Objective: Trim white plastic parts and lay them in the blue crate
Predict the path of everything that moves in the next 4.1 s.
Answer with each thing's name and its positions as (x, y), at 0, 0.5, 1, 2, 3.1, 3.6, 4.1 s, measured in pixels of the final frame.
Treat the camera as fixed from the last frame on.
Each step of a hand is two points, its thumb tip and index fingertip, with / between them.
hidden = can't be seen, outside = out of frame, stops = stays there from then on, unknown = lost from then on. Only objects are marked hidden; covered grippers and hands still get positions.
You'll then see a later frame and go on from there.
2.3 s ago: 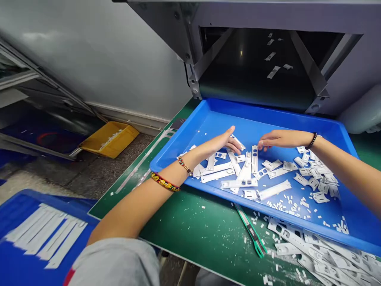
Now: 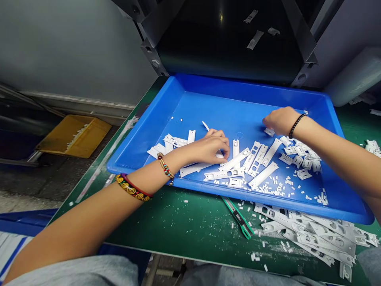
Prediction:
long white plastic strip: (235, 160) (236, 164) (232, 134) (236, 133) (230, 141) (233, 149) (232, 145)
long white plastic strip: (271, 152) (271, 152) (271, 152) (271, 152) (266, 155) (255, 150) (244, 140)
left hand: (227, 161)/(223, 162) (232, 172)/(227, 166) (228, 144)/(229, 139) unknown
right hand: (274, 130)/(271, 130) (266, 155)/(261, 152) (246, 141)/(237, 133) (235, 145)/(235, 131) (251, 156)/(251, 153) (241, 145)/(243, 150) (239, 151)/(235, 142)

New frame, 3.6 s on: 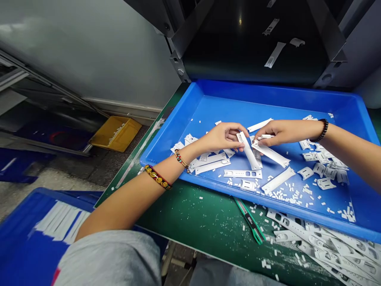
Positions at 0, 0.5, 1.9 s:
long white plastic strip: (248, 150) (247, 147) (229, 141)
long white plastic strip: (271, 153) (259, 142) (255, 153)
left hand: (246, 147)/(247, 139) (236, 146)/(242, 147) (234, 146)/(229, 144)
right hand: (256, 147)/(258, 152) (254, 153)/(250, 144) (250, 157)/(255, 162)

